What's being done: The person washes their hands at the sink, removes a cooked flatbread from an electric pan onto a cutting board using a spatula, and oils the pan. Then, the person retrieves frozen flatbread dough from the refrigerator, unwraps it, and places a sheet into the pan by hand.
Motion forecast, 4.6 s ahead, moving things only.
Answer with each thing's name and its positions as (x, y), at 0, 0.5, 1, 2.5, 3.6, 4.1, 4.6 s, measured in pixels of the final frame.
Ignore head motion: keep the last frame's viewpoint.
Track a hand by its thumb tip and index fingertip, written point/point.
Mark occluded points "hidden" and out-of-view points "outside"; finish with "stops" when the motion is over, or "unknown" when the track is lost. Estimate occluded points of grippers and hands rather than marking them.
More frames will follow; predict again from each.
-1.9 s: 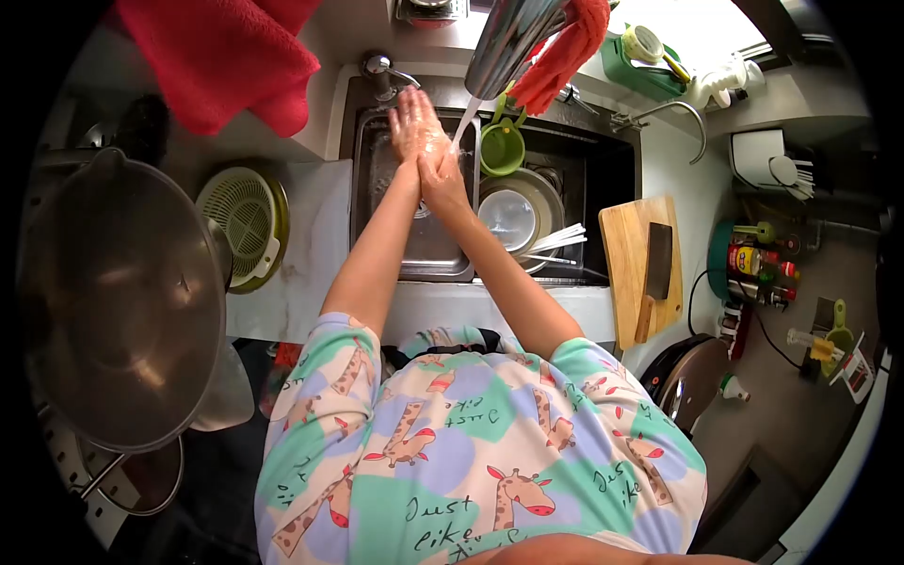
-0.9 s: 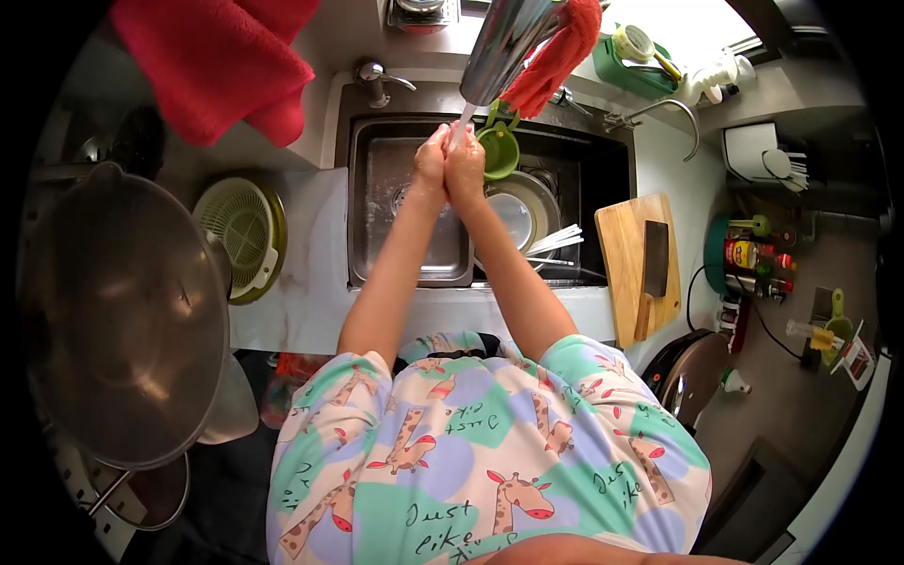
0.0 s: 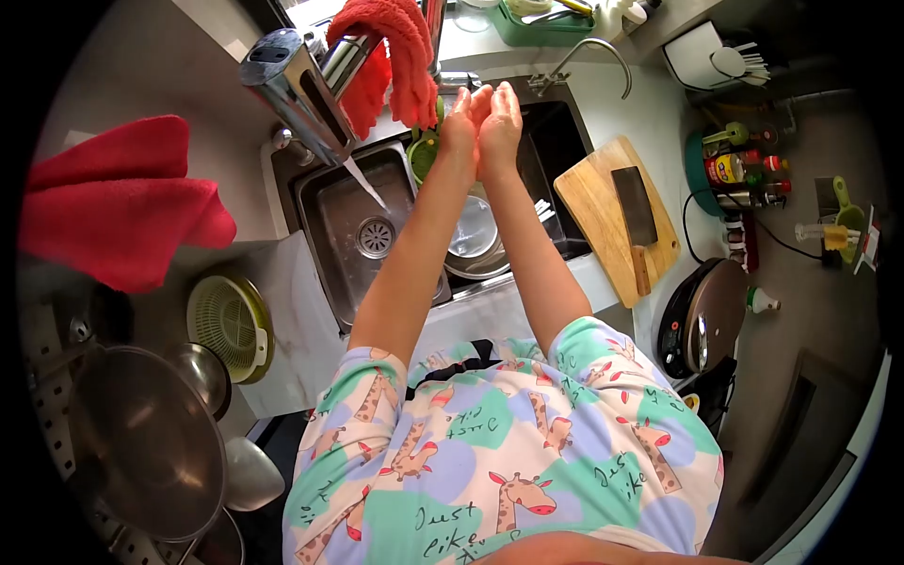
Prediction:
brown electric pan lid: (718, 314) (718, 314) (718, 314) (718, 314) (727, 335) (775, 302) (774, 308)
left hand: (457, 89)/(488, 87) (477, 118)/(490, 108) (447, 211)/(454, 183) (460, 287)/(467, 265) (717, 360)/(720, 360) (816, 307)/(813, 296) unknown
right hand: (499, 92)/(502, 85) (489, 115)/(472, 105) (465, 205)/(454, 196) (502, 276)/(505, 269) (709, 376)/(716, 367) (817, 316)/(813, 309) unknown

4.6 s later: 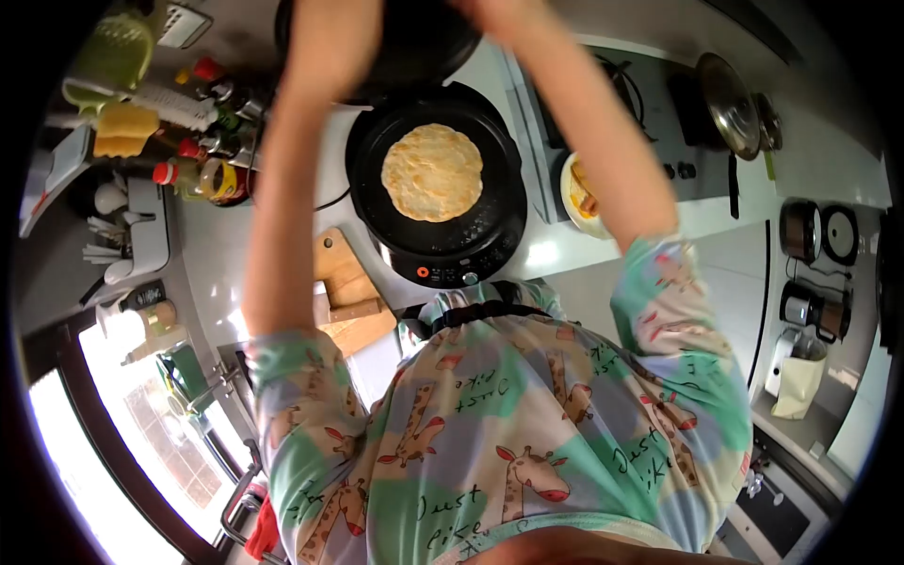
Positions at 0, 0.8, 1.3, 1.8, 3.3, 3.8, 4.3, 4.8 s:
brown electric pan lid: (392, 49) (393, 98) stops
round cooked flatbread: (432, 172) (432, 172) (432, 172) (401, 144) (385, 142) (387, 139) (429, 127) (423, 124)
wooden spatula: (583, 184) (597, 192) (501, 245) (465, 207) (424, 195) (422, 184) (471, 171) (456, 165)

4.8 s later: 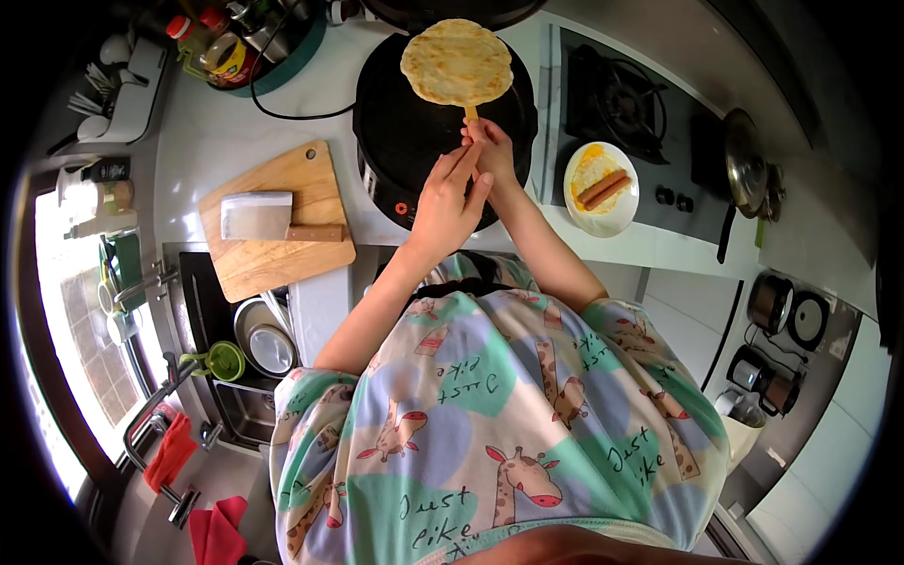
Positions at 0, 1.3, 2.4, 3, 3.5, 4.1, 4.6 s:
round cooked flatbread: (456, 62) (424, 121) (437, 109) stops
wooden spatula: (472, 114) (435, 140) (468, 139) (443, 147) (492, 134) stops
cleaver with wooden handle: (274, 220) (274, 220) (274, 220) (274, 220) (274, 220) (270, 219) (233, 199)
left hand: (487, 177)/(477, 146) (430, 187)/(436, 172) (403, 183)/(409, 168) (410, 197)/(416, 184) (393, 213)/(396, 200) (307, 258)/(304, 239) (265, 218)/(254, 193)
right hand: (473, 118)/(464, 121) (457, 154)/(449, 137) (490, 158)/(483, 141) (468, 168)/(460, 151) (512, 163)/(513, 148) (331, 250)/(321, 234) (279, 184)/(271, 178)

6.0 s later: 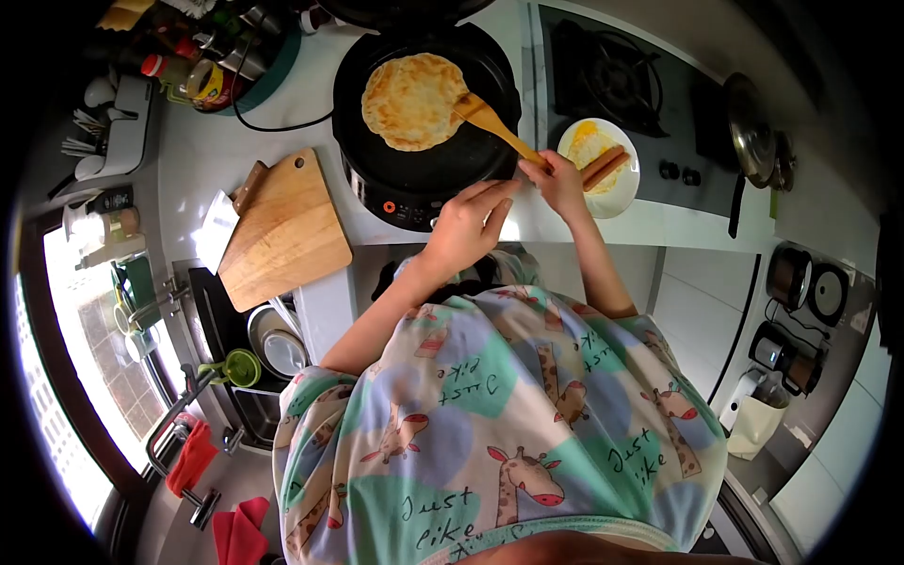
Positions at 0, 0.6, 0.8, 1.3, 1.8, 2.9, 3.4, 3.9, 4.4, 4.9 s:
round cooked flatbread: (414, 102) (406, 99) (401, 102) (349, 123) (283, 226) stops
wooden spatula: (501, 131) (478, 121) (459, 120) (418, 145) (300, 225) (482, 164) (485, 166) (486, 147) (319, 220) (292, 222)
left hand: (506, 203)/(518, 183) (497, 205)/(508, 186) (470, 191)/(471, 160) (412, 197)/(392, 161) (326, 266)/(325, 252) (480, 260)/(475, 213) (506, 262)/(502, 216) (539, 235)/(522, 193) (361, 281)/(336, 261) (310, 278)/(292, 262)
right hand: (524, 163)/(533, 163) (495, 134)/(494, 132) (464, 124)/(457, 121) (415, 154)/(407, 149) (321, 244)/(315, 232) (480, 215)/(479, 206) (502, 211)/(505, 207) (528, 186)/(523, 185) (345, 267)/(345, 262) (307, 263)/(310, 260)

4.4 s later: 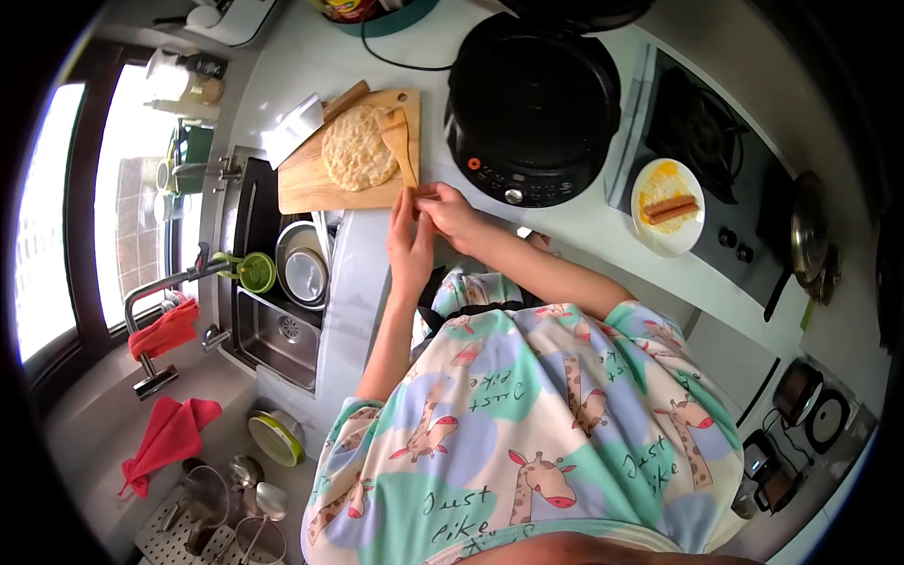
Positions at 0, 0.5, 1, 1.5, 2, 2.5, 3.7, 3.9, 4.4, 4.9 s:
wooden spatula: (401, 153) (372, 150) stops
oil bottle with green lid: hidden hidden outside outside outside (331, 53) (609, 105) (621, 121) (514, 62) (236, 1)
left hand: (425, 214)/(408, 187) (370, 201)/(359, 180) (303, 76)/(302, 67) outside outside (386, 99)/(382, 72) (670, 160)/(628, 81) unknown
right hand: (413, 197)/(413, 195) (373, 188)/(375, 188) (344, 119)/(346, 114) outside outside (404, 37)/(387, 55) (638, 86)/(656, 96) (646, 102)/(663, 112) (561, 81)/(560, 80) (260, 6)/outside

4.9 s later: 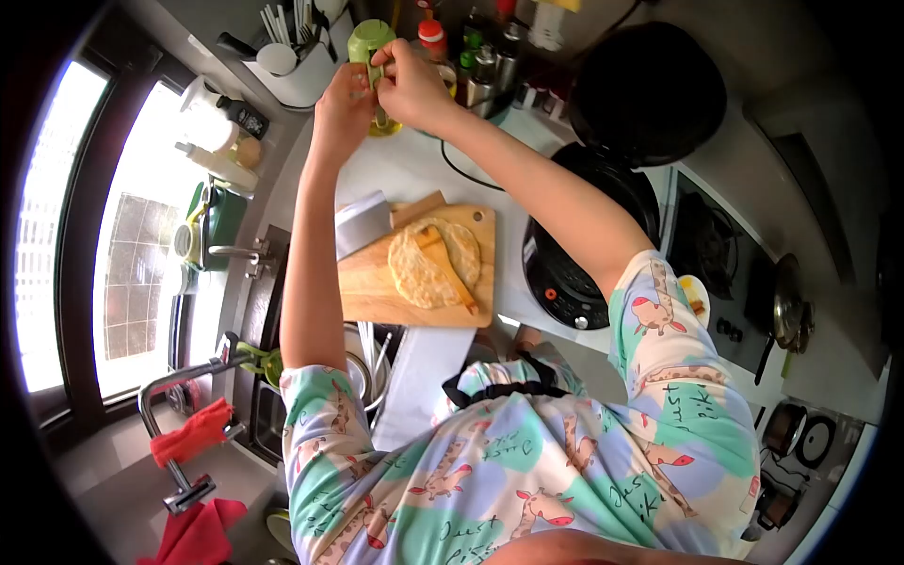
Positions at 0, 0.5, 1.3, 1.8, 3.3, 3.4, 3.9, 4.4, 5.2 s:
oil bottle with green lid: (374, 68) (384, 38) (393, 53) hidden hidden hidden hidden hidden hidden
left hand: (375, 94)/(368, 74) (374, 68)/(371, 51) (395, 159)/(390, 137) (687, 459)/(698, 420) outside outside outside outside outside
right hand: (383, 82)/(383, 63) (367, 63)/(368, 57) (406, 159)/(413, 132) (690, 467)/(704, 425) outside outside outside outside outside

